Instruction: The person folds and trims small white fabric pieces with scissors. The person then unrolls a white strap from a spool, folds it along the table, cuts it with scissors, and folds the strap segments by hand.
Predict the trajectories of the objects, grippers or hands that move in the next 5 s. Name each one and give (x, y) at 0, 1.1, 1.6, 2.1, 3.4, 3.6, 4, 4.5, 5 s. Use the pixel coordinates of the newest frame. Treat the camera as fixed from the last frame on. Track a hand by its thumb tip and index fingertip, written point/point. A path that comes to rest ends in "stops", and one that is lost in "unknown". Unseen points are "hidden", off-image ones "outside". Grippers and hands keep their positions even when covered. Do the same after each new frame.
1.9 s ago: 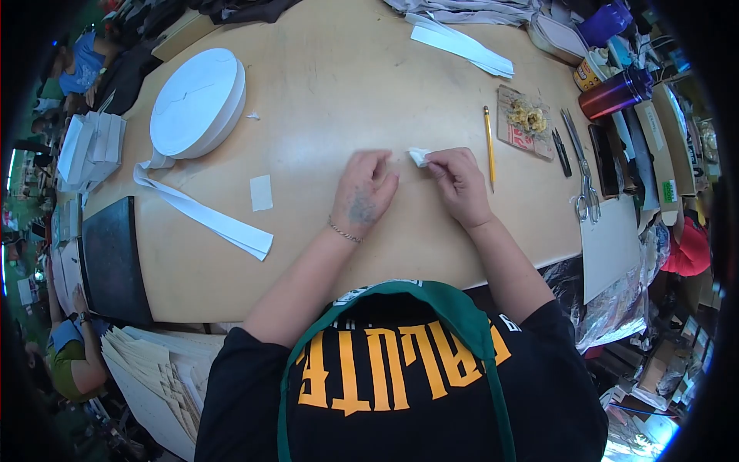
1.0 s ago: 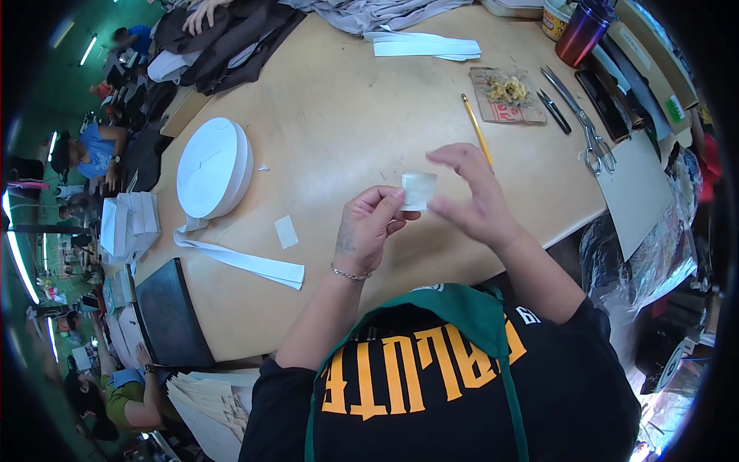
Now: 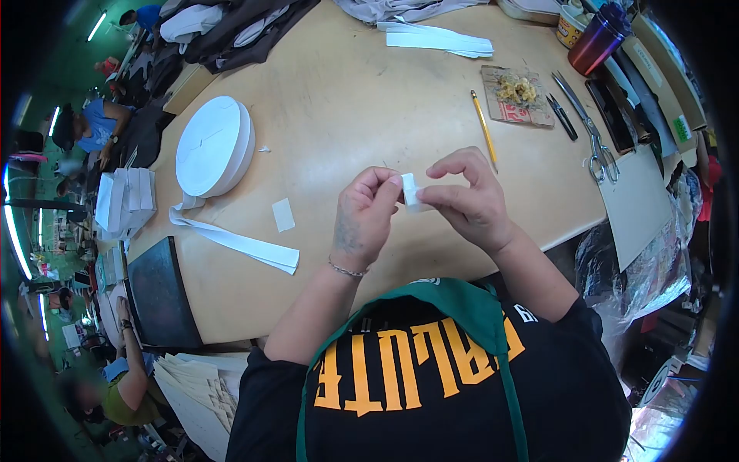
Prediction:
small white fabric piece with tape: (413, 193) (432, 160) (421, 183) (425, 183) (428, 181) (427, 182) (428, 181) (430, 191) (418, 185)
left hand: (394, 175)/(401, 180) (407, 192)/(409, 189) (402, 179)/(404, 176) (407, 187)/(411, 184) (405, 185)/(415, 185) (403, 185)/(414, 186) (404, 185)/(414, 187) (386, 171)/(394, 181) (395, 174)/(400, 182)
right hand: (430, 201)/(424, 197) (428, 177)/(440, 139) (423, 192)/(424, 146) (427, 187)/(426, 151) (423, 188)/(426, 154) (423, 188)/(425, 155) (425, 189)/(426, 155) (432, 191)/(430, 152) (421, 192)/(420, 159)

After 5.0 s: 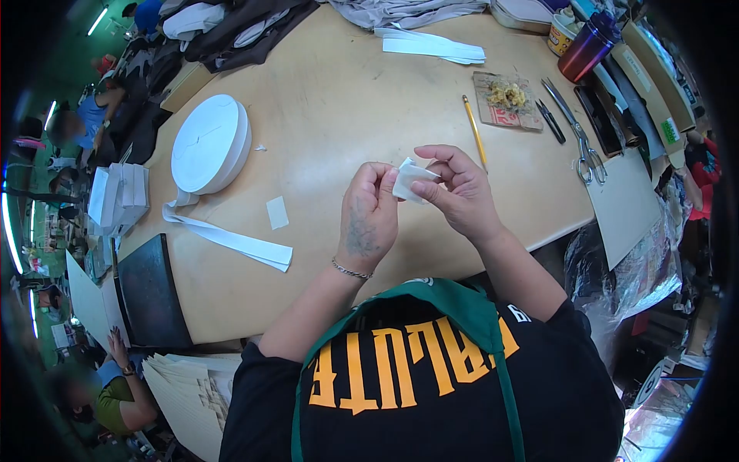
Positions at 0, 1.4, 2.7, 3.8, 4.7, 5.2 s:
small white fabric piece with tape: (412, 180) (421, 177) (418, 193) (415, 189) (422, 215) (419, 166)
left hand: (390, 169)/(395, 178) (399, 177)/(404, 182) (410, 192)/(406, 191) (406, 192)/(407, 194) (416, 215)/(413, 213) (386, 185)/(380, 179)
right hand: (415, 186)/(415, 156) (417, 181)/(421, 163) (420, 185)/(432, 137) (421, 168)/(439, 139) (419, 203)/(426, 161) (415, 159)/(421, 125)

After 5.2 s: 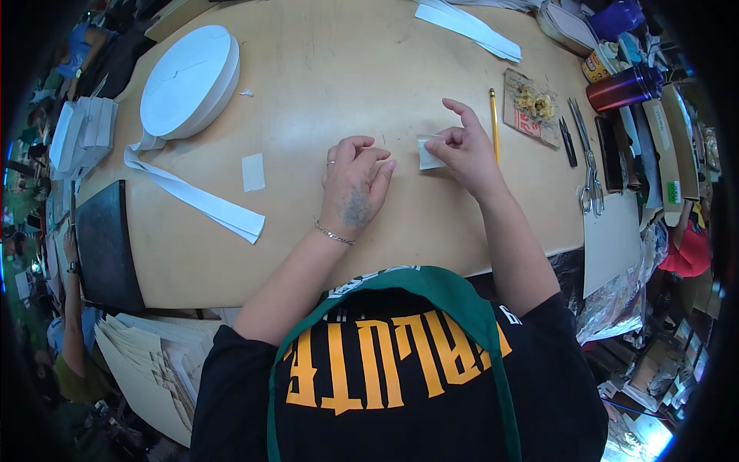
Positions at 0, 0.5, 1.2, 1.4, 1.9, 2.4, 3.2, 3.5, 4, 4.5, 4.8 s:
small white fabric piece with tape: (430, 152) (417, 149) (416, 149) (416, 148) (417, 149) (416, 149) (414, 149) (414, 147) (421, 149) stops
left hand: (392, 166)/(385, 158) (388, 167)/(383, 161) (394, 161)/(384, 156) (396, 163)/(386, 154) (398, 164)/(387, 154) (408, 160)/(403, 150) (408, 165)/(406, 140) (408, 169)/(402, 136) (413, 161)/(412, 137) (409, 166)/(412, 135) (410, 169)/(388, 123)
right hand: (429, 144)/(443, 108) (420, 141)/(439, 105) (419, 145)/(434, 110) (419, 146)/(434, 110) (420, 148)/(436, 113) (417, 146)/(433, 112) (420, 150)/(414, 136) (419, 157)/(413, 135) (418, 165)/(426, 128) (408, 203)/(424, 147) (429, 213)/(443, 163)

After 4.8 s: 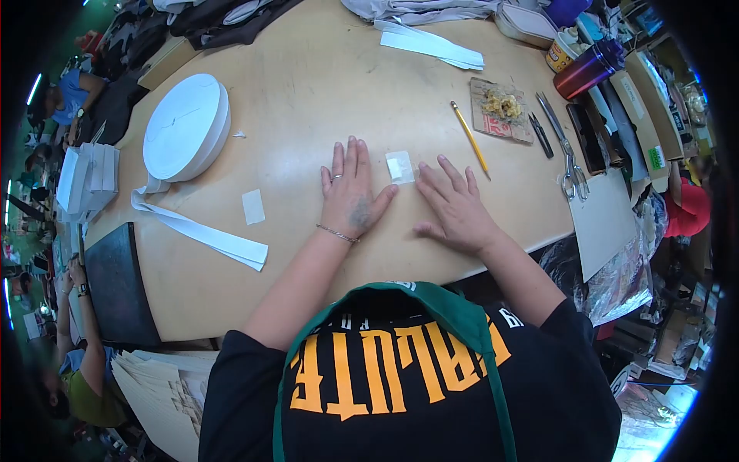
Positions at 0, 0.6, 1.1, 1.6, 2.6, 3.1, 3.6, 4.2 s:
spool of white strap: (186, 128) (186, 128) (186, 128) (186, 128) (186, 128) (191, 127) (207, 116) (180, 145)
left hand: (392, 186)/(366, 148) (377, 192)/(381, 170) (374, 193)/(376, 171) (151, 247)/(147, 240) (146, 117)/(142, 124) (158, 119)/(162, 133) (171, 109)/(173, 123) (207, 229)/(215, 200)
right hand: (415, 224)/(421, 176) (402, 182)/(394, 166) (403, 185)/(393, 161) (404, 196)/(403, 171) (418, 196)/(424, 182) (203, 83)/(231, 94) (222, 68)/(244, 66) (256, 261)/(261, 245)

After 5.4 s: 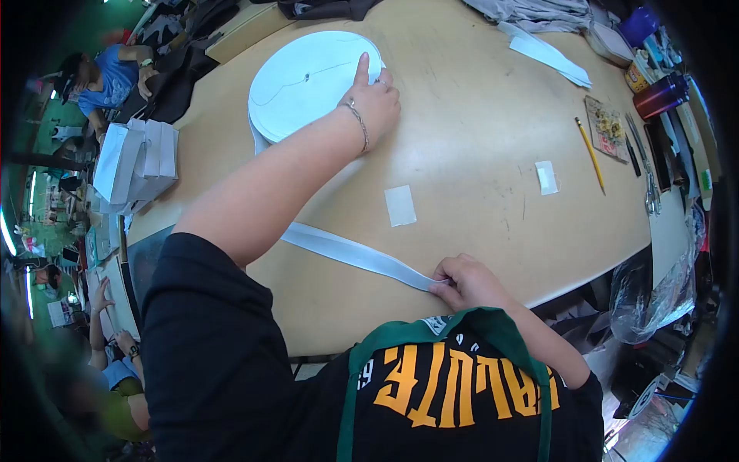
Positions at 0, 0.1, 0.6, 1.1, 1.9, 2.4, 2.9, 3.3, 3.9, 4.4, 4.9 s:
spool of white strap: (312, 83) (311, 83) (210, 124) (207, 143) (207, 143) (207, 143) (206, 144) (209, 153) (563, 237) (625, 231) (624, 226)
left hand: (371, 124)/(382, 104) (366, 122)/(377, 104) (265, 122)/(267, 98) (487, 219)/(480, 198) (517, 212)/(511, 193) (369, 405)/(364, 389) (168, 199)/(173, 195) (176, 195)/(184, 187) (536, 250)/(536, 240) (633, 225)/(633, 225) (633, 218)/(633, 217)
right hand: (435, 288)/(442, 284) (442, 289)/(449, 285) (505, 278)/(512, 272) (558, 217)/(562, 208) (558, 204)/(561, 192) (339, 103)/(349, 102) (180, 104)/(216, 100) (209, 100)/(244, 97) (633, 237)/(620, 225) (662, 242)/(650, 237) (665, 273)/(661, 276)

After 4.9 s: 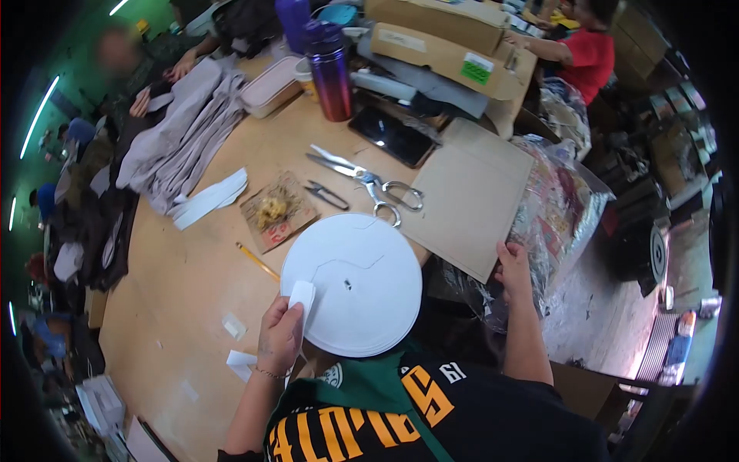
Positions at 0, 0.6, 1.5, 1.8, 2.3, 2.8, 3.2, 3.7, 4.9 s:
flat cardboard sheet: (468, 196) (565, 177) (426, 46) stops
large silver scissors: (369, 181) (369, 181) (369, 181) (369, 181) (330, 158) (303, 157) stops
cardboard square with yellow clump: (278, 211) (278, 211) (278, 211) (278, 211) (278, 211) (275, 213) (264, 135) (283, 123) (283, 123)
black smartphone: (391, 136) (391, 136) (391, 136) (391, 136) (391, 136) (391, 136) (391, 136) (391, 136) (400, 151)
right hand: (497, 242)/(503, 241) (624, 235)/(624, 209) (460, 14)/outside (382, 145)/(388, 125) (338, 170)/(342, 160) (286, 214)/(276, 187) (262, 132)/(258, 116) (369, 177)/(372, 153) (435, 175)/(415, 117)

